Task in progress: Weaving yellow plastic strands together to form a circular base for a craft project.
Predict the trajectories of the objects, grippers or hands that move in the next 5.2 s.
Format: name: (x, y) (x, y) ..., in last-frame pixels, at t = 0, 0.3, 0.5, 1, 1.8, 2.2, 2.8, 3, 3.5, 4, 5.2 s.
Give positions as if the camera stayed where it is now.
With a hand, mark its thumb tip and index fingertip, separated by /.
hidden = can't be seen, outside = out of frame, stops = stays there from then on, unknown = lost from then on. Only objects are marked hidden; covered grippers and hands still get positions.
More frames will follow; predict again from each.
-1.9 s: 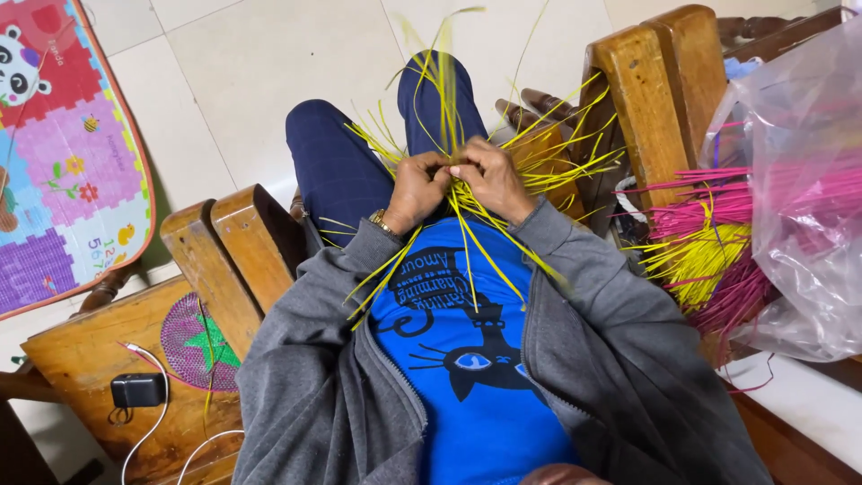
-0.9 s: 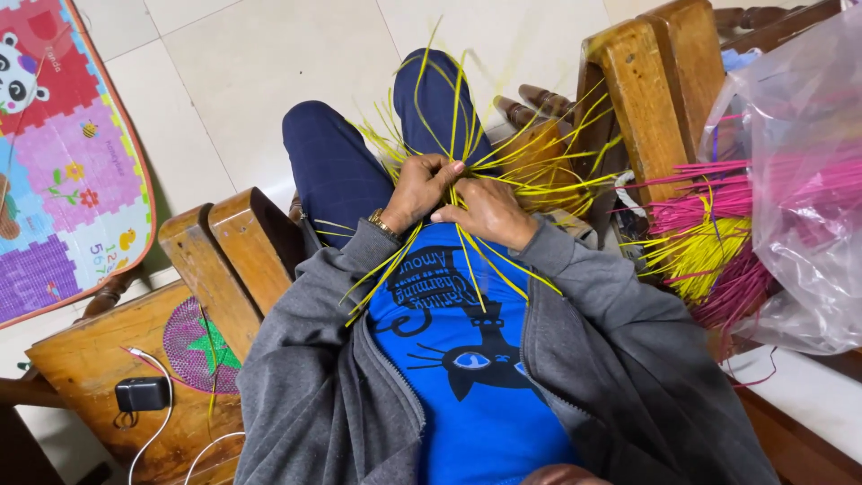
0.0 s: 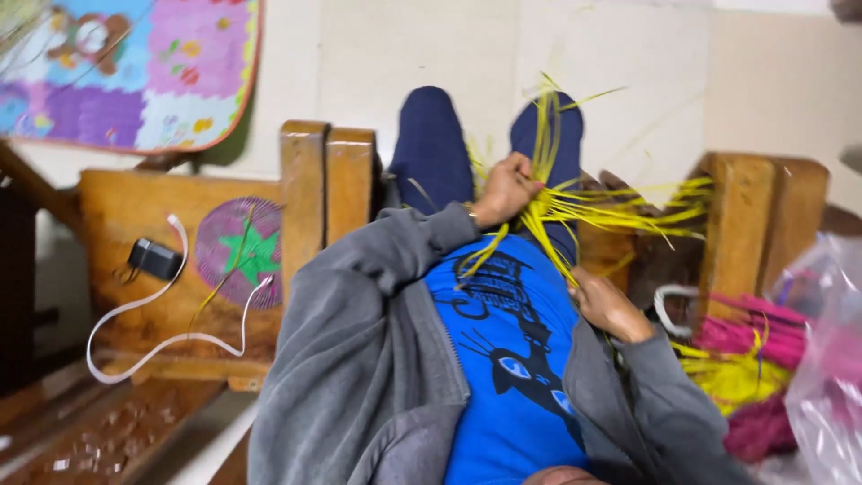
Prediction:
yellow plastic strand: hidden hidden hidden hidden hidden hidden hidden hidden (687, 371) (712, 275) (664, 269)
left hand: (541, 183)/(530, 177) (544, 181)/(554, 167) (544, 182)/(553, 177) (553, 194)/(551, 175) (546, 195)/(543, 178) (547, 196)/(547, 176) (547, 196)/(547, 176) (546, 195)/(546, 176) (544, 194)/(543, 174) (556, 201)/(555, 171) (559, 194)/(555, 195)
right hand: (570, 289)/(570, 288) (570, 291)/(566, 288) (572, 286)/(560, 277) (579, 301)/(583, 303) (831, 382)/(814, 369) (725, 391)/(719, 389) (731, 385)/(732, 391) (729, 381)/(734, 390) (721, 380)/(720, 387) (609, 199)/(602, 195) (591, 205)/(584, 208)

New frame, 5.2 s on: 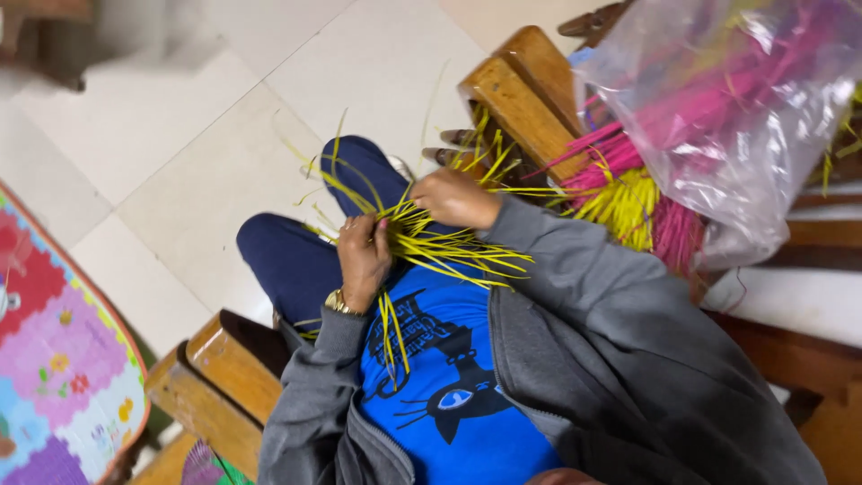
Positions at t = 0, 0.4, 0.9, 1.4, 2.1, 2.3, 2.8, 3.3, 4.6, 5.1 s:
yellow plastic strand: (505, 191) (490, 196) (450, 210) (488, 194) (574, 214) (584, 195) (621, 144) (707, 99) (623, 135) hidden
right hand: (415, 201)/(414, 206) (418, 211)/(405, 213) (472, 208)/(486, 211) (559, 178)/(559, 192) (548, 153)/(561, 171) (584, 161)/(574, 160) (662, 83)/(665, 83) (664, 82)/(653, 83) (619, 117)/(615, 130) (701, 44)/(699, 40)

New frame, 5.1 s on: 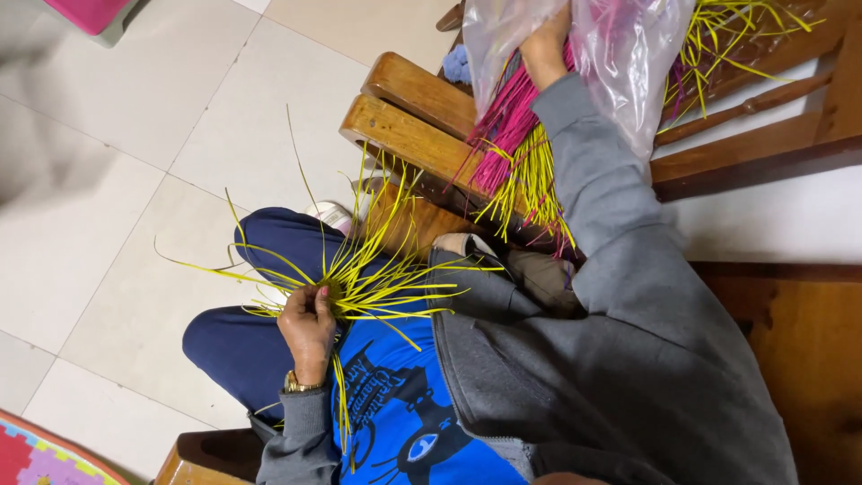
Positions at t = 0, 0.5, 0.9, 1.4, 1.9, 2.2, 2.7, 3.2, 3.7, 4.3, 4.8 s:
yellow plastic strand: hidden hidden hidden (532, 177) (498, 203) (438, 215) (427, 225) (334, 232) (335, 217) (214, 193) (230, 163)
left hand: (323, 285)/(320, 291) (322, 287)/(321, 293) (323, 286)/(321, 291) (321, 287)/(320, 294) (315, 284)/(312, 290) (338, 287)/(349, 300) (327, 290)/(338, 297) (279, 297)/(285, 291) (226, 322)/(221, 317) (232, 314)/(220, 323) (303, 278)/(299, 274)
right hand: (543, 19)/(542, 16) (532, 174)/(524, 168) (520, 176)/(529, 172) (534, 168)/(535, 171) (492, 188)/(486, 194) (357, 307)/(362, 310) (337, 290)/(342, 291) (353, 208)/(353, 211) (438, 134)/(446, 133) (426, 116)/(422, 114) (309, 280)/(310, 276)

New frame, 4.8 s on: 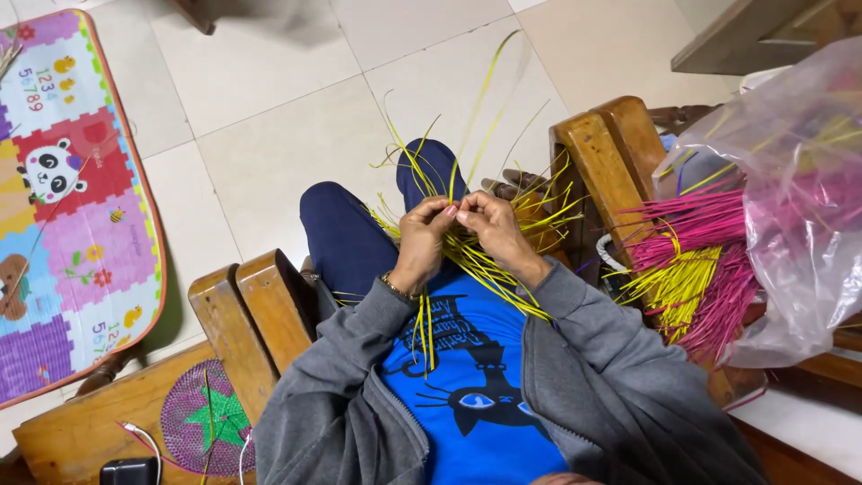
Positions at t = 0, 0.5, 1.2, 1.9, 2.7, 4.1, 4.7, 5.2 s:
yellow plastic strand: (485, 88) (454, 80) (464, 177) (468, 209) (458, 201) (485, 282) (453, 221) (457, 223)
left hand: (457, 207)/(455, 203) (429, 189)/(435, 192) (420, 177)/(425, 178) (460, 203)/(464, 200) (440, 186)/(442, 181) (440, 226)/(441, 232) stops
right hand: (458, 213)/(460, 211) (471, 212)/(470, 203) (502, 198)/(494, 180) (455, 220)/(460, 214) (469, 208)/(468, 205) (455, 232)/(447, 212) (463, 222)/(456, 214) (470, 215)/(464, 219)

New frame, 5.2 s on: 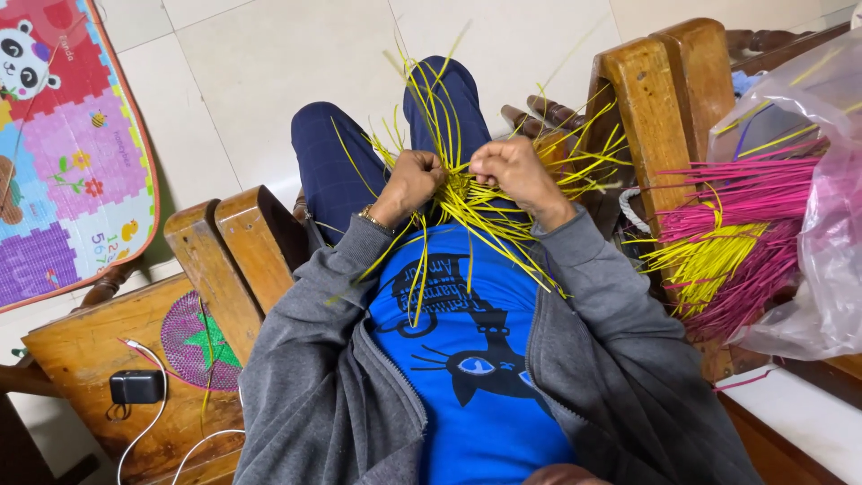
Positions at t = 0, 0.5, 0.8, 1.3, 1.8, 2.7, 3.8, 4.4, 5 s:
yellow woven base with radiating strands: (454, 189) (454, 189) (447, 187) (447, 189) (458, 194) (462, 192) (460, 177) (469, 183) (475, 182)
left hand: (442, 174)/(444, 181) (443, 172)/(444, 179) (439, 173)/(443, 179) (438, 178)/(445, 182) (451, 176)/(455, 177) (455, 176)/(454, 176) (445, 153)/(445, 166) (450, 165)/(439, 177) (457, 165)/(435, 179)
right hand: (474, 162)/(468, 166) (461, 174)/(461, 159) (451, 179)/(444, 162) (451, 177)/(440, 174) (454, 170)/(455, 152) (460, 165)/(465, 167) (469, 200)/(466, 205) (491, 236)/(495, 235) (749, 245)/(770, 253)

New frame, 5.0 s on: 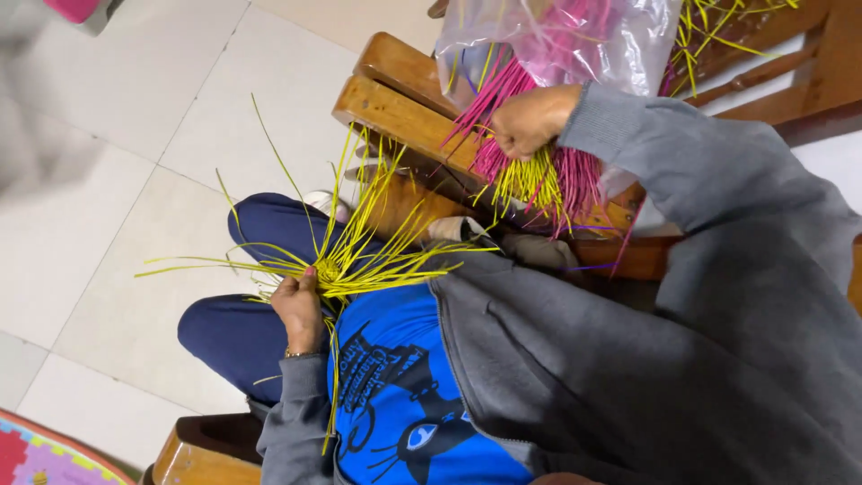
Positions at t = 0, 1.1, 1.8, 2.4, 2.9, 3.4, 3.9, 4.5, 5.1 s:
left hand: (312, 269)/(302, 295) (312, 268)/(315, 285) stops
right hand: (522, 153)/(531, 150) (514, 172)/(521, 176) (515, 166)/(522, 165) (516, 178)/(524, 179) (544, 158)/(542, 152) (542, 155)/(539, 151) (545, 158)/(550, 159) (549, 159)/(552, 158) (558, 159)/(561, 168)

